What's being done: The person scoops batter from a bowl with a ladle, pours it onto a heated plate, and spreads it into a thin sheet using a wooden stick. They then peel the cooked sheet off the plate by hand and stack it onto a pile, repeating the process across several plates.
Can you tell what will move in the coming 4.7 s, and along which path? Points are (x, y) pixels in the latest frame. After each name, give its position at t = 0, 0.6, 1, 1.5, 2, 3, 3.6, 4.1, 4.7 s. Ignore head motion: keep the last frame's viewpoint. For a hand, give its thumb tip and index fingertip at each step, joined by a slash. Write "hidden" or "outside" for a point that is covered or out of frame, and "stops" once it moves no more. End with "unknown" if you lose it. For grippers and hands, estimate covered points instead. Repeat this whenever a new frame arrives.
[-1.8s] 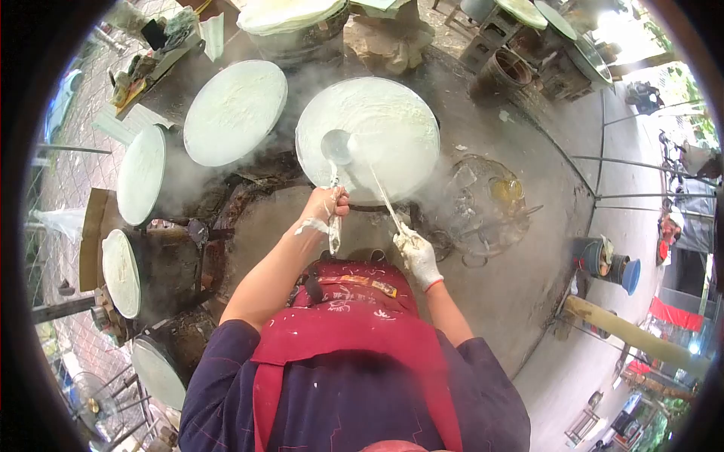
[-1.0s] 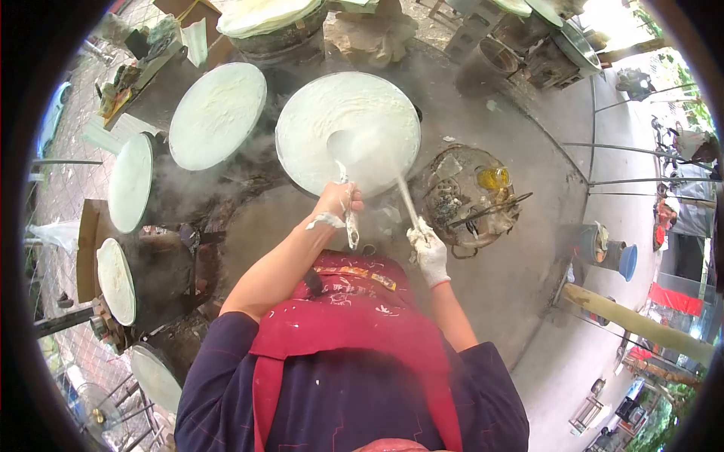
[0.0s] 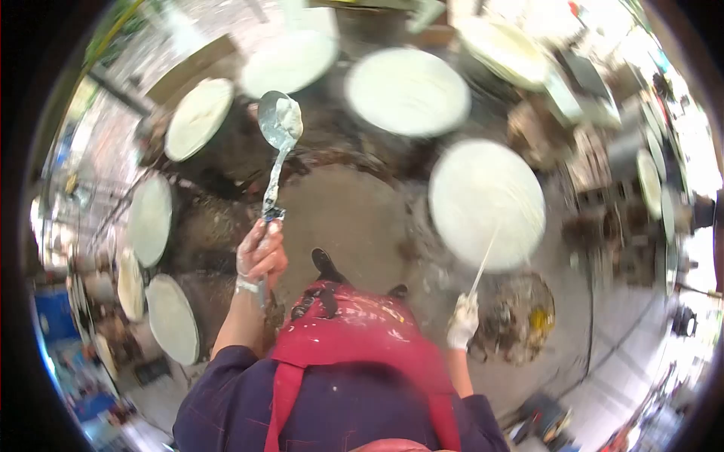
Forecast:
metal ladle: (276, 169) (148, 239) (141, 259) (121, 263) (145, 323) (152, 356) (177, 391) (222, 421) (201, 419)
flat wooden stick: (483, 262) (210, 140) (196, 105) (177, 93) (103, 166) (122, 224) (108, 255) (82, 323) (141, 315)
thin round sheet with brown spots: (199, 118) (199, 118) (199, 118) (200, 124) (129, 152) (159, 224) (132, 240) (117, 310) (184, 315)
left hand: (259, 221)/(273, 226) (152, 255)/(156, 251) (145, 274)/(146, 261) (125, 271)/(124, 257) (151, 331)/(149, 321) (156, 359)/(149, 348) (184, 394)/(177, 387) (229, 423)/(224, 417) (208, 421)/(200, 415)
right hand: (463, 302)/(467, 294) (227, 170)/(230, 164) (209, 95)/(217, 92) (197, 90)/(197, 84) (121, 135)/(116, 131) (133, 201)/(129, 198) (107, 226)/(101, 230) (82, 311)/(81, 313) (147, 289)/(144, 288)

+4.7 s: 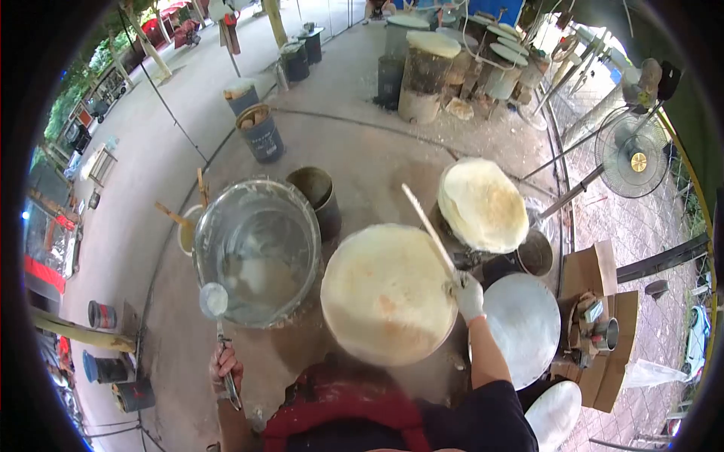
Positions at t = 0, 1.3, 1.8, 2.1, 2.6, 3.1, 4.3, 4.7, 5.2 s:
metal ladle: (219, 328) (236, 300) (229, 301) (222, 287) (217, 271) (235, 284) (222, 333) (122, 317) (160, 236)
flat wooden stick: (431, 232) (485, 129) (434, 197) (446, 192) (263, 286) (240, 286) (217, 358) (184, 365) (249, 357)
thin round sheet with brown spots: (388, 294) (528, 191) (486, 200) stops
left hand: (215, 346)/(224, 344) (227, 318)/(237, 316) (221, 322)/(233, 319) (213, 302)/(221, 302) (221, 277)/(220, 283) (233, 294)/(230, 297) (220, 332)/(219, 339) (119, 315)/(123, 329) (160, 228)/(165, 236)
right hand: (451, 285)/(456, 277) (505, 143)/(509, 131) (474, 225)/(475, 218) (463, 232)/(470, 221) (261, 306)/(261, 311) (239, 312)/(238, 317) (217, 392)/(216, 395) (205, 432)/(212, 419) (231, 401)/(246, 394)

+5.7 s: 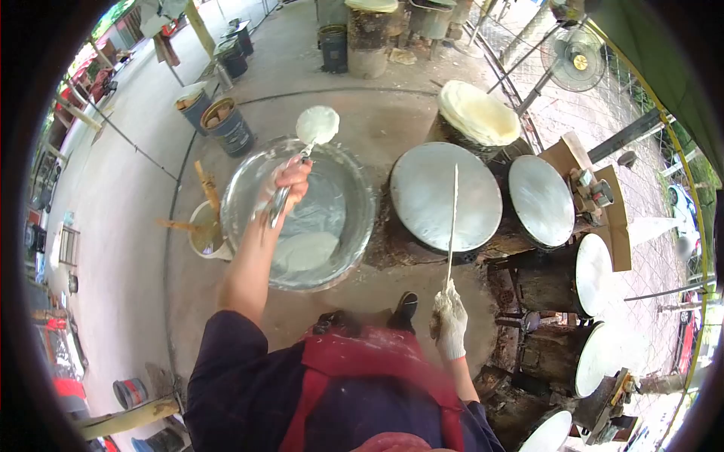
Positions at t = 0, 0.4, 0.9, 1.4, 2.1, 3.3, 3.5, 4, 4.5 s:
metal ladle: (303, 156) (457, 156) (463, 153) (424, 158) (377, 172) (379, 211) (390, 192) (419, 248) (344, 239)
flat wooden stick: (452, 226) (506, 218) (493, 195) (475, 183) (469, 172) (440, 178) (456, 187) (462, 219) (406, 201)
left hand: (294, 156)/(301, 163) (450, 154)/(457, 165) (464, 172)/(456, 172) (418, 185)/(413, 192) (388, 198)/(388, 205) (392, 231)/(388, 239) (394, 215)/(386, 222) (415, 282)/(409, 286) (357, 264)/(360, 270)
right hand: (443, 301)/(445, 286) (509, 273)/(508, 263) (492, 236)/(497, 231) (472, 216)/(469, 213) (483, 210)/(481, 207) (483, 188)/(474, 186) (493, 185)/(483, 185) (501, 217)/(492, 218) (409, 245)/(406, 247)

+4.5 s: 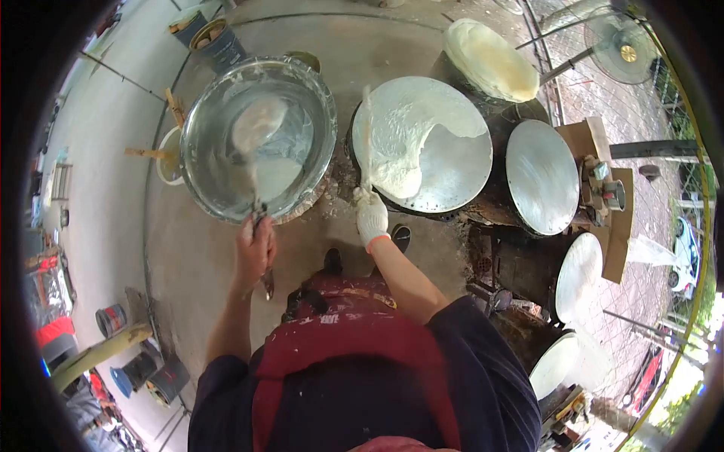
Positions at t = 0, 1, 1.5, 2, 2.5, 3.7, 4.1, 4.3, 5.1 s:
metal ladle: (256, 186) (259, 223) (303, 233) (308, 231) (351, 207) (418, 159) (471, 116) (553, 138) (576, 128)
flat wooden stick: (366, 141) (452, 177) (474, 149) (472, 114) (487, 182) (429, 184) (408, 193) (527, 196) (575, 185)
left hand: (265, 218)/(271, 224) (275, 244)/(281, 250) (319, 250)/(322, 257) (327, 255)/(329, 262) (362, 229)/(362, 237) (424, 169)/(423, 177) (458, 121)/(466, 136) (541, 137)/(544, 153) (573, 152)/(566, 153)
right hand: (360, 194)/(358, 194) (460, 225)/(461, 232) (490, 195)/(489, 202) (491, 146)/(500, 142) (491, 221)/(482, 224) (427, 225)/(422, 222) (438, 236)/(431, 226) (515, 250)/(514, 242) (566, 217)/(560, 216)

